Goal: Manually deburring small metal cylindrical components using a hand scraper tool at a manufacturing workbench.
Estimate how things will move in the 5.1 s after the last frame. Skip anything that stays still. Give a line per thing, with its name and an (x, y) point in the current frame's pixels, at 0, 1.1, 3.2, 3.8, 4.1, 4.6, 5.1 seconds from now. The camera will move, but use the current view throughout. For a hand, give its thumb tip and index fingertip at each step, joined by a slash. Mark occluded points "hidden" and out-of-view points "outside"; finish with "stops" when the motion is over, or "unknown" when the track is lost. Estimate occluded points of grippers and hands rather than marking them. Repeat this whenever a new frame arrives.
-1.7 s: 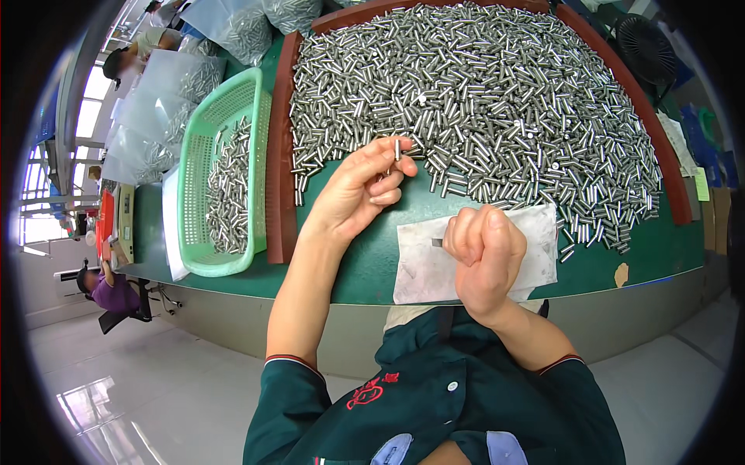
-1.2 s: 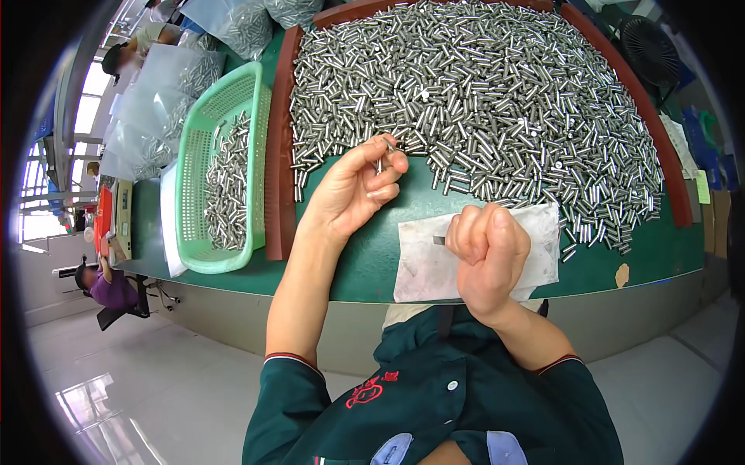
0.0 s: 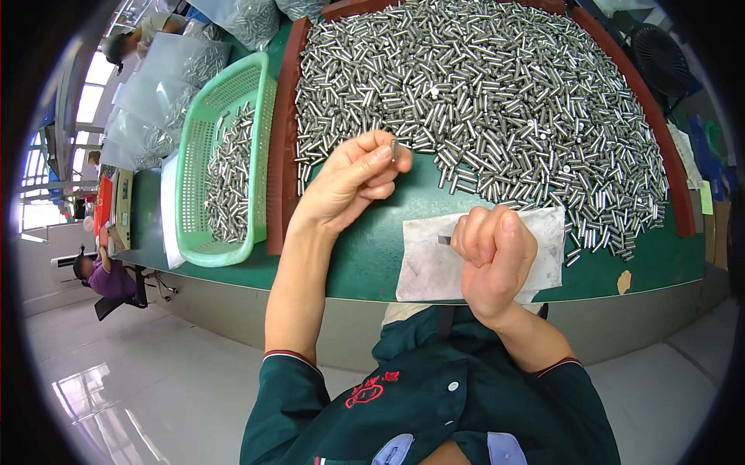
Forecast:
small steel pin: (393, 149) (396, 149) (405, 150) (419, 240) (426, 239) stops
left hand: (385, 149)/(391, 153) (389, 144)/(410, 138) (400, 152)/(411, 143) (418, 250)/(409, 240) (415, 247)/(410, 243) stops

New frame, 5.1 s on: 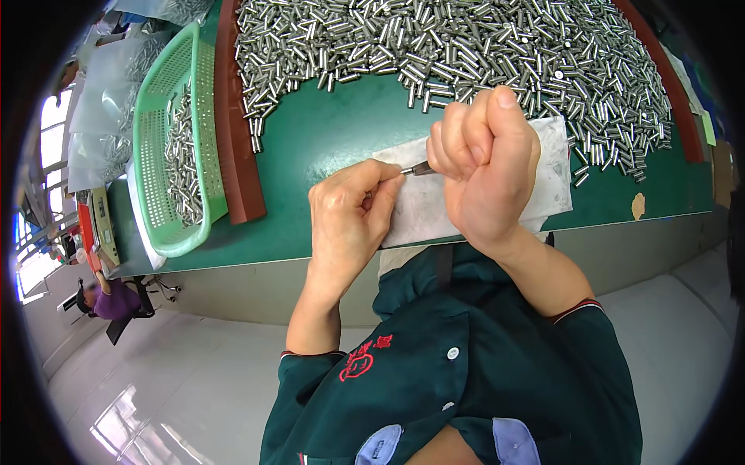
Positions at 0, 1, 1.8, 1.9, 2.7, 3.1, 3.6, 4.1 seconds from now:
small steel pin: (406, 171) (360, 117) hidden hidden hidden hidden hidden hidden
small steel pin: hidden hidden (337, 79) (347, 80) (350, 83) (377, 122) (407, 169) (407, 170)
handful of steel pins: hidden (349, 152) (314, 108) (317, 113) (339, 145) (351, 161) hidden hidden
left hand: (391, 178)/(388, 180) (337, 110)/(365, 112) (324, 76)/(328, 77) (333, 82)/(333, 82) (344, 83)/(360, 79) (385, 146)/(378, 141) (401, 180)/(390, 175) (400, 177)/(393, 175)
right hand: (501, 91)/(482, 152) (470, 96)/(469, 154) (485, 100)/(474, 160) (483, 100)/(472, 161) unknown

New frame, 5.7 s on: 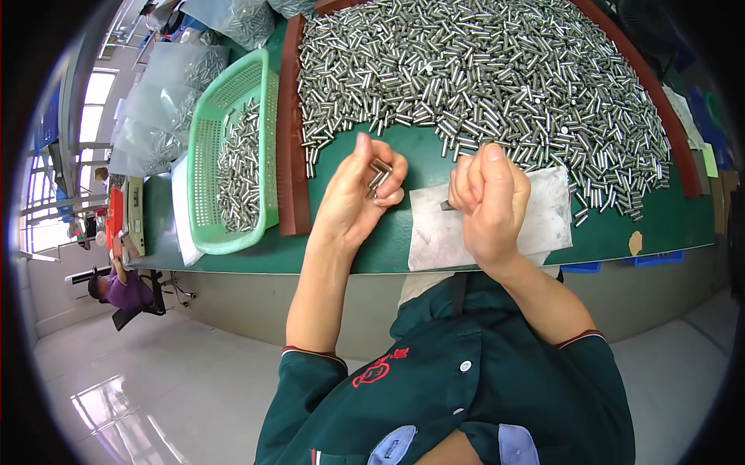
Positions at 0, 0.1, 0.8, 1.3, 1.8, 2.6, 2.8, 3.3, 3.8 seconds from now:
small steel pin: hidden hidden (393, 125) (390, 125) (390, 125) (433, 207) stops
handful of steel pins: (376, 183) (375, 180) (370, 167) (367, 159) (371, 155) hidden hidden hidden hidden
left hand: (372, 141)/(394, 150) (380, 122)/(389, 134) (381, 126)/(387, 127) (381, 122)/(395, 121) (381, 120)/(397, 123) (425, 214)/(416, 210) stops

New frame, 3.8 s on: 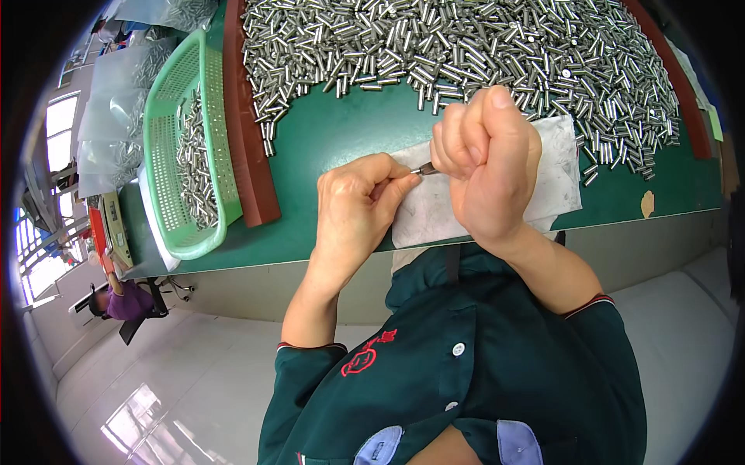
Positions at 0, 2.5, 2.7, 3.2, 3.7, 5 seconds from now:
small steel pin: (416, 172) (366, 98) hidden hidden hidden hidden
handful of steel pins: hidden (342, 140) (335, 126) (336, 122) (337, 119) (339, 126)
left hand: (407, 180)/(399, 177) (351, 92)/(371, 88) (331, 77)/(353, 97) (394, 96)/(379, 95) (329, 86)/(346, 83) (336, 91)/(359, 84)
right hand: (496, 92)/(480, 151) (478, 95)/(478, 153) (487, 92)/(476, 153) (477, 95)/(476, 154) (487, 94)/(477, 155) (492, 93)/(487, 153)

